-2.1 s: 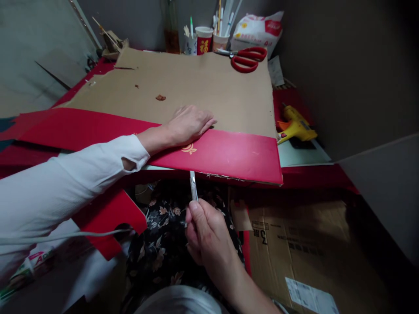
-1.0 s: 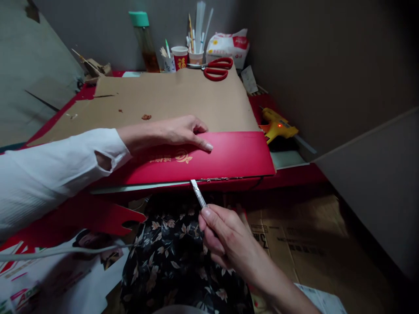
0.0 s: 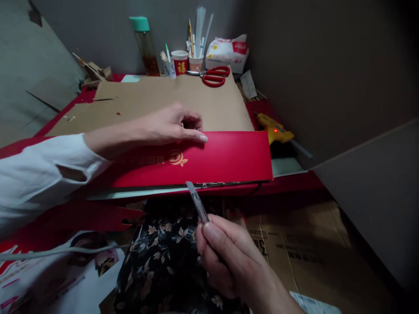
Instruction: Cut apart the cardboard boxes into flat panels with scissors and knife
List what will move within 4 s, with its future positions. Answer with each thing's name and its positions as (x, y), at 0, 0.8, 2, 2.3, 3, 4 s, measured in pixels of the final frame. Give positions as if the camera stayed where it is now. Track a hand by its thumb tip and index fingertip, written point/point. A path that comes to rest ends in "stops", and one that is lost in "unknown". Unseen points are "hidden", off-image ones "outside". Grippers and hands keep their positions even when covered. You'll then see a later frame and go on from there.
utility knife: (203, 216) (182, 182) (141, 191) (142, 189) (148, 187) (178, 220)
red and brown cardboard sheet with gold logo: (164, 126) (142, 131) stops
left hand: (207, 140)/(194, 140) (198, 182)/(200, 197) (151, 196)/(165, 199) (153, 198)/(168, 205) (157, 205)/(172, 194) (177, 214)/(187, 211)
right hand: (201, 218)/(198, 251) (185, 189)/(175, 231) (143, 199)/(142, 254) (139, 200)/(146, 257) (147, 194)/(154, 248) (178, 224)/(170, 249)

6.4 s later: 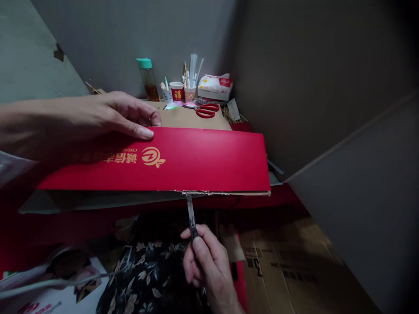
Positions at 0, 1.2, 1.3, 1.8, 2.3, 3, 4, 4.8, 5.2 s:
utility knife: (193, 229) (205, 248) (202, 241) (204, 239) (208, 242) (188, 216) (168, 217) (153, 227) (142, 234)
red and brown cardboard sheet with gold logo: (160, 144) (160, 144) (162, 144) (168, 145) (169, 147) (160, 145) (151, 150) (143, 150) (139, 151)
left hand: (154, 136)/(153, 128) (159, 143)/(157, 136) (159, 143)/(156, 136) (164, 149)/(158, 143) (164, 151)/(160, 144) (172, 158)/(163, 156) (173, 166)/(168, 165) stops
right hand: (196, 234)/(180, 240) (206, 252)/(188, 264) (202, 247)/(185, 256) (206, 245)/(198, 232) (211, 250)/(203, 236) (186, 214)/(175, 220) (168, 221)/(158, 232) (151, 230)/(141, 247) (141, 238)/(131, 256)

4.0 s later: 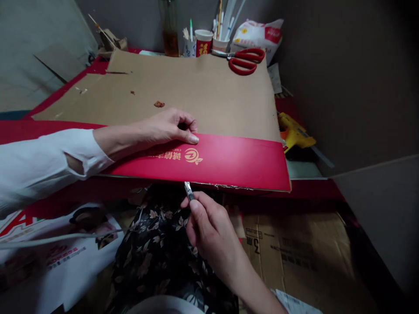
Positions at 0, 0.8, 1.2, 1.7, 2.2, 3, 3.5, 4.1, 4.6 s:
utility knife: (191, 197) (173, 205) (163, 211) (151, 206) (138, 194) (151, 198) (149, 196) (133, 193) (123, 192)
red and brown cardboard sheet with gold logo: (175, 118) (168, 116) (165, 116) (163, 116) (163, 115) (169, 111) (168, 110) (170, 114) (170, 116)
left hand: (198, 141)/(191, 139) (196, 144)/(192, 140) (197, 144)/(192, 141) (196, 144)/(192, 141) (198, 145)/(191, 142) (206, 137)/(201, 135) (168, 146)/(190, 140) (170, 143)/(190, 136) (168, 142)/(188, 135)
right hand: (191, 202)/(180, 211) (173, 207)/(162, 223) (161, 214)/(151, 229) (149, 209)/(137, 221) (137, 198)/(127, 211) (151, 200)/(139, 211) (144, 195)/(139, 207) (128, 196)/(128, 209) (119, 196)/(117, 207)

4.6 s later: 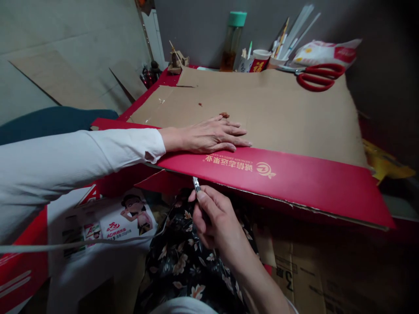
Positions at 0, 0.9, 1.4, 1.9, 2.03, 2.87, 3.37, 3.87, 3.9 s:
utility knife: (198, 189) (179, 190) (173, 181) (166, 179) (162, 189) (158, 183) (155, 186) (157, 172) (156, 170)
left hand: (236, 150)/(248, 146) (237, 152)/(250, 145) (235, 149)/(251, 140) (234, 147)/(253, 138) (233, 145)/(252, 137) (235, 144)/(248, 129) unknown
right hand: (196, 192)/(191, 201) (178, 192)/(173, 203) (171, 186)/(167, 196) (164, 184)/(161, 193) (161, 190)/(158, 201) (156, 189)/(154, 199) (154, 188)/(152, 198) (162, 192)/(169, 210) (162, 192)/(169, 211)

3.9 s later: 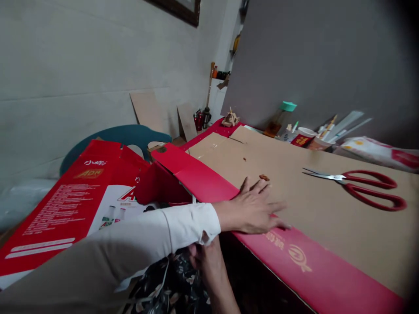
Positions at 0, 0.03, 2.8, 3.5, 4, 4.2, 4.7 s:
utility knife: (194, 201) (194, 199) (197, 244) (210, 241) (198, 228) (197, 238) (189, 233)
red and brown cardboard sheet with gold logo: (275, 192) (274, 193) (268, 200) (270, 197) (264, 195) (265, 195) (265, 201)
left hand: (288, 227)/(287, 202) (292, 231)/(288, 205) (237, 198)/(222, 196) (237, 196)/(252, 194) (237, 193)/(248, 193) stops
right hand: (194, 221)/(190, 240) (195, 221)/(190, 242) (203, 251)/(186, 266) (208, 239)/(199, 253) (196, 225)/(187, 239) (197, 235)/(187, 256) (190, 228)/(179, 250)

